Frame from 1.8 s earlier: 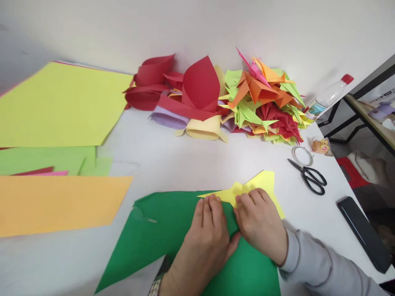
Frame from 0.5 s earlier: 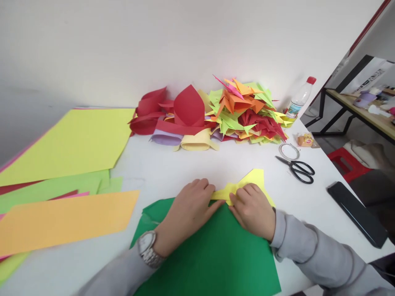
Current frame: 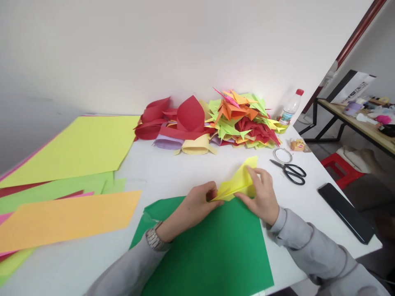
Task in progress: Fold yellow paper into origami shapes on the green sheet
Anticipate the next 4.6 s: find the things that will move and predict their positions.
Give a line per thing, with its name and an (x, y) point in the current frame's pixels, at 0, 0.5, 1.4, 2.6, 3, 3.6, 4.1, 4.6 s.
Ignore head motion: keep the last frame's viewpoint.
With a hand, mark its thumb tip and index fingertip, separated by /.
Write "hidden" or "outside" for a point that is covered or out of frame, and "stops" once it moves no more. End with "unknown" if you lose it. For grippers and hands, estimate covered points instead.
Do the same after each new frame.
yellow folded paper airplane: (238, 184) (242, 177) (241, 183) (242, 185) (242, 184) (241, 184) (241, 186) (237, 184)
left hand: (223, 200)/(211, 200) (238, 201)/(223, 197) (242, 203)/(241, 220) (244, 209)/(242, 225) (243, 209)/(242, 224) (244, 208)/(241, 223) (244, 207)/(241, 223) (241, 205)/(239, 222)
right hand: (236, 193)/(247, 167) (229, 198)/(226, 195) (232, 199)/(230, 206) (244, 181)/(237, 176) (236, 188)/(232, 185) (236, 189)/(229, 192) (233, 194)/(230, 202) (237, 189)/(231, 202)

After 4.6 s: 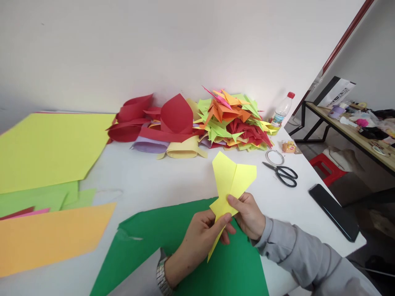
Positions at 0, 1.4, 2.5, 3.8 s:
yellow folded paper airplane: (230, 191) (244, 180) (252, 171) (252, 171)
right hand: (230, 197)/(222, 211) (229, 197)/(229, 196) (238, 186)/(238, 184) (239, 185)/(240, 182)

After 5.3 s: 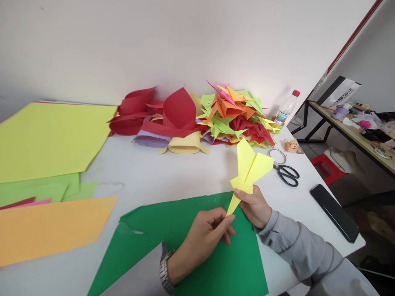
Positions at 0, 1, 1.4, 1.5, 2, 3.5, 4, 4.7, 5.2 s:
yellow folded paper airplane: (247, 175) (243, 178) (240, 181) (240, 181) (240, 181) (235, 195) (235, 194) (236, 195) (230, 195)
left hand: (237, 216)/(231, 235) (235, 213)/(233, 231) (237, 215)/(234, 230) (237, 215)/(234, 228) (236, 213)/(235, 230) (236, 215)/(234, 233) (236, 214)/(233, 230) (234, 215)/(232, 234) (201, 195)/(209, 191)
right hand: (234, 192)/(233, 188) (229, 202)/(229, 202) (226, 204)/(229, 208) (225, 205)/(230, 214) (229, 201)/(226, 203) (250, 171)/(243, 171) (237, 189)/(235, 175) (253, 169)/(252, 163) (265, 169)/(265, 162)

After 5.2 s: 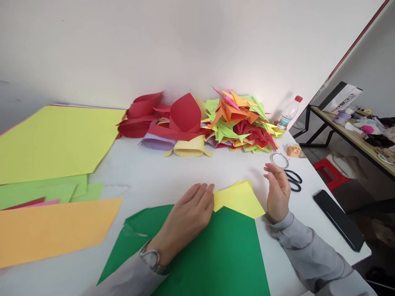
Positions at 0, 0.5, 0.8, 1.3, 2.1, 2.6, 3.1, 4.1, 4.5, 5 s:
yellow folded paper airplane: (233, 199) (232, 195) (230, 196) (227, 195) (224, 196) stops
left hand: (205, 198)/(213, 195) (213, 204)/(217, 203) (213, 209)/(216, 213) (213, 206)/(217, 209) (215, 197)/(218, 199) (215, 196)/(218, 198) (211, 198)/(213, 197) (230, 230)/(221, 210) (222, 223)/(217, 206) (221, 224)/(219, 204)
right hand: (268, 174)/(268, 166) (228, 211)/(224, 206) (229, 211)/(224, 208) (225, 208)/(228, 212) (232, 191)/(219, 181) (219, 197)/(218, 194) (221, 198)/(223, 193) (222, 196)/(225, 193) (223, 197)/(227, 195) (224, 199)/(230, 194)

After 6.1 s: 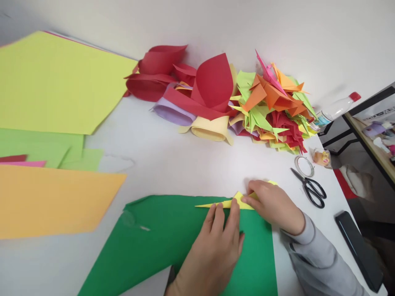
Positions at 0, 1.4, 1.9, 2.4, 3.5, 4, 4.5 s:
yellow folded paper airplane: (239, 200) (237, 201) (239, 204) (239, 205) (243, 203) (245, 204) (247, 205)
right hand: (245, 198)/(249, 197) (243, 193)/(246, 198) (242, 196)/(242, 193) (242, 195)/(243, 195) (245, 212)/(244, 213) (243, 213)/(245, 216) (248, 209)/(243, 210)

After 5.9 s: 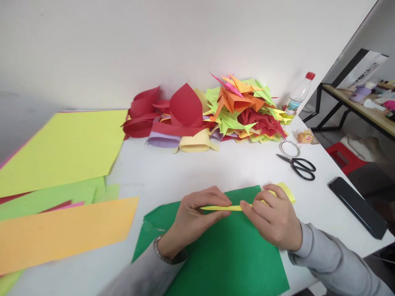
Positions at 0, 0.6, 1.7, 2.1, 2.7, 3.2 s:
yellow folded paper airplane: (246, 206) (241, 218) (242, 218) (240, 215) (238, 214) (237, 214)
left hand: (230, 211)/(233, 209) (232, 212)/(227, 216) (225, 210)/(219, 202) (222, 209)/(220, 209) (221, 211)/(215, 213) (218, 214)/(209, 216)
right hand: (249, 207)/(242, 205) (243, 218)/(242, 228) (242, 216)/(241, 226) (245, 215)/(242, 224) (247, 216)/(242, 220) (246, 216)/(241, 217)

